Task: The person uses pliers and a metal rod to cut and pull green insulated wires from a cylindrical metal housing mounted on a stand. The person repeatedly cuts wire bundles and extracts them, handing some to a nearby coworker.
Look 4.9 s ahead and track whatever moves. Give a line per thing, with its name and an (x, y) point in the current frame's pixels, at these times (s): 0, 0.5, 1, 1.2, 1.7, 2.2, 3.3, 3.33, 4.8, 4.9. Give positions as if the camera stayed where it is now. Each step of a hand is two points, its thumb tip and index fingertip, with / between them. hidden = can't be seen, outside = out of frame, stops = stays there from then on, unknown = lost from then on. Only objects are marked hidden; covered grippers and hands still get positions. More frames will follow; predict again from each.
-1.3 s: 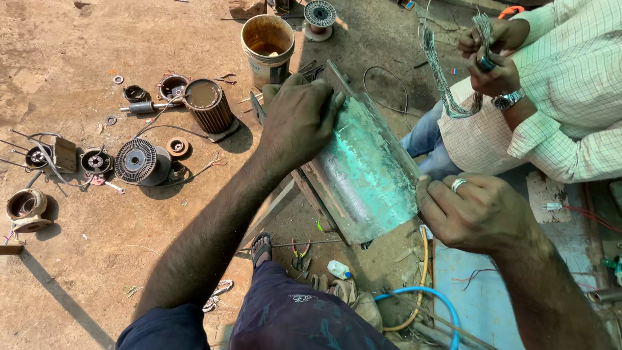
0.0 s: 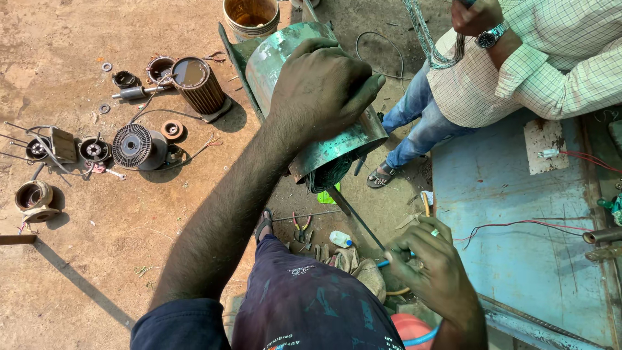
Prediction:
green-handled pliers: hidden hidden hidden hidden hidden hidden hidden hidden (397, 108) (451, 85)
looped green wire bundle: (326, 178) (326, 178) (326, 178) (326, 178) (326, 178) (326, 174) (333, 177) (332, 177) (342, 175) (342, 175)
left hand: (380, 79)/(362, 89) (378, 79)/(357, 89) (376, 81)/(357, 90) (376, 81)/(357, 90) (370, 77)/(353, 92) (369, 76)/(352, 92) (371, 76)/(356, 82) (370, 76)/(355, 83) (366, 85)/(349, 88) (363, 85)/(344, 95)
right hand: (387, 255)/(394, 254) (355, 210)/(361, 194) (326, 179)/(344, 185) (349, 214)/(359, 217) (356, 218)/(385, 190) (312, 187)/(365, 133) (331, 185)/(371, 129) (334, 184)/(371, 128) (388, 142)/(384, 146) (430, 134)/(425, 135)

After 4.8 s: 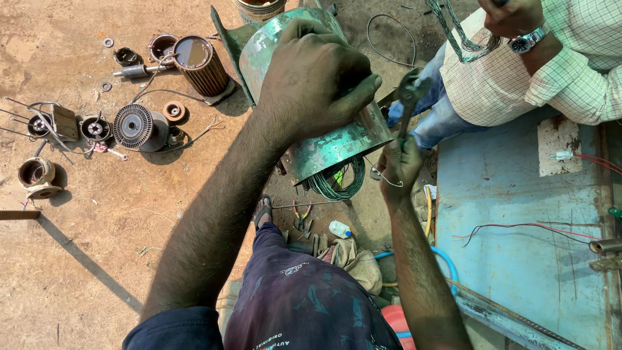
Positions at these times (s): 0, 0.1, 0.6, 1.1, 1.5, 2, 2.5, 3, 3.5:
green-handled pliers: (406, 105) (467, 85) (485, 229) (378, 229) (373, 228) (357, 223) (355, 221) (349, 217) (350, 216)
looped green wire bundle: (337, 181) (337, 181) (337, 181) (356, 180) (351, 177) (353, 180) (354, 182) (354, 179) (356, 173)
left hand: (375, 83)/(356, 86) (371, 83)/(350, 92) (342, 200)/(355, 177) (331, 187)/(340, 169) (325, 173)/(321, 171) (332, 186)/(342, 166) (332, 187)/(336, 169) (334, 192)/(324, 183) (333, 197)/(332, 176)
right hand: (394, 141)/(390, 145) (440, 136)/(434, 137) (472, 259)/(466, 248) (397, 262)/(401, 246) (389, 260)/(392, 244) (371, 264)/(368, 243) (379, 266)/(371, 246) (382, 265)/(371, 242) (369, 261)/(357, 237)

